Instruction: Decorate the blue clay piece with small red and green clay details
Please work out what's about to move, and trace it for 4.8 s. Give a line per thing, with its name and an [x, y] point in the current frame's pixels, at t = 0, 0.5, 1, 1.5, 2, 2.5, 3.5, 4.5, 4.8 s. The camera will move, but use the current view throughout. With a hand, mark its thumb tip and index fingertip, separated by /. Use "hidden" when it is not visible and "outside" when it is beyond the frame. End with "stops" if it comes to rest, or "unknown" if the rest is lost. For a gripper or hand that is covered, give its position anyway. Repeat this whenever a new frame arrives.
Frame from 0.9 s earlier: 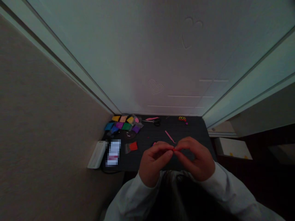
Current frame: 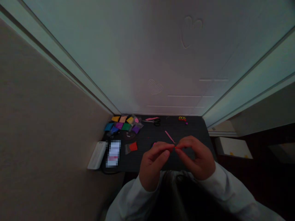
small red clay piece: [175, 147] [176, 147] [176, 148] [174, 151] [173, 152] [173, 154] stops
left hand: [168, 152]/[173, 147] [168, 153]/[174, 148] [170, 153]/[174, 147] [169, 154]/[172, 149] [170, 155]/[172, 150] [171, 155]/[172, 154] [171, 156]/[173, 155] stops
right hand: [179, 151]/[177, 150] [180, 151]/[177, 149] [179, 152]/[177, 151] [178, 154]/[176, 153] [176, 155]/[174, 155] [176, 157]/[174, 157] [177, 158]/[174, 155] stops

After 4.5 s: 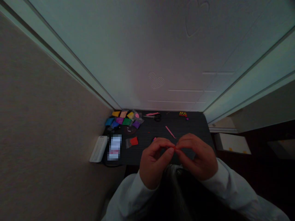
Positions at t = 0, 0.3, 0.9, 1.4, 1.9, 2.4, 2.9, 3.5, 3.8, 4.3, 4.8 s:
right hand: [179, 151]/[176, 150] [178, 152]/[176, 149] [178, 153]/[176, 148] [178, 152]/[176, 149] [177, 153]/[175, 149] [177, 153]/[175, 149] [178, 152]/[175, 147] [181, 157]/[179, 154] [180, 158]/[178, 155] [180, 157]/[178, 153] [180, 155]/[177, 153]

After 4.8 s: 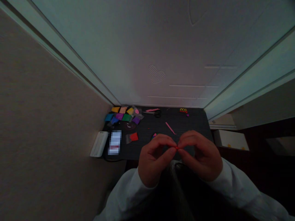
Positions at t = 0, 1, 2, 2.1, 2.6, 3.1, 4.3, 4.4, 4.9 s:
right hand: [180, 151]/[178, 150] [178, 152]/[179, 145] [178, 151]/[178, 147] [180, 152]/[178, 148] [182, 153]/[179, 151] [182, 154]/[180, 151] [181, 154]/[180, 152] [182, 153]/[180, 151] [185, 149]/[183, 145]

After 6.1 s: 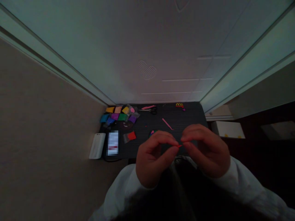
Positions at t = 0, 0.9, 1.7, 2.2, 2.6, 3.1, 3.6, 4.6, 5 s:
small red clay piece: [179, 146] [180, 145] [180, 144] [180, 144] [180, 144] [180, 142] [162, 137] [168, 130] [191, 134]
pink tweezers: [167, 124] [167, 124] [167, 124] [167, 124] [167, 124] [167, 124] [167, 124] [205, 110] hidden
left hand: [177, 149]/[179, 145] [178, 149]/[180, 146] [177, 149]/[179, 146] [178, 149]/[180, 145] [178, 148]/[180, 145] [178, 147]/[179, 144] [159, 140]/[160, 137] [163, 133]/[165, 131] [185, 136]/[190, 133]
right hand: [185, 146]/[182, 141] [184, 149]/[180, 145] [184, 148]/[181, 146] [184, 147]/[181, 144] [183, 146]/[182, 144] [184, 145]/[181, 142] [184, 119]/[183, 117] unknown

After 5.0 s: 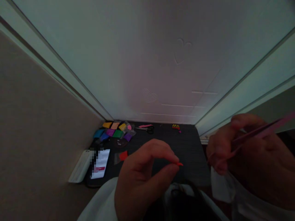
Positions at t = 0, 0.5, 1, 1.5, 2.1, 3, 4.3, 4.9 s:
small red clay piece: [180, 165] [180, 164] [179, 164] [179, 163] [180, 162] [181, 164] [168, 154] [156, 145]
pink tweezers: hidden hidden hidden hidden hidden hidden [175, 139] [158, 130]
left hand: [176, 165]/[180, 163] [177, 166]/[180, 164] [175, 164]/[178, 163] [174, 166]/[178, 165] [175, 166]/[179, 164] [177, 166]/[182, 164] [137, 157]/[139, 157] [132, 160]/[133, 161]
right hand: [249, 144]/[243, 132] [234, 136]/[229, 125] [226, 152]/[229, 131] [208, 166]/[209, 155] [205, 170]/[198, 160] [206, 170]/[201, 161] [185, 153]/[186, 146] [163, 145]/[162, 142]

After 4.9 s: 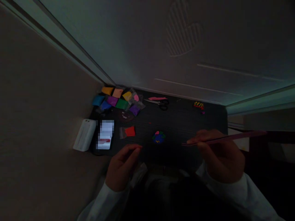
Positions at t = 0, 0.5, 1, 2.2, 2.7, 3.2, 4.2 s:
small red clay piece: [183, 144] [189, 145] hidden [186, 139] [186, 138] [187, 139] [189, 140]
pink tweezers: [226, 138] [201, 143] hidden [195, 137] [196, 137] [198, 138] [202, 140]

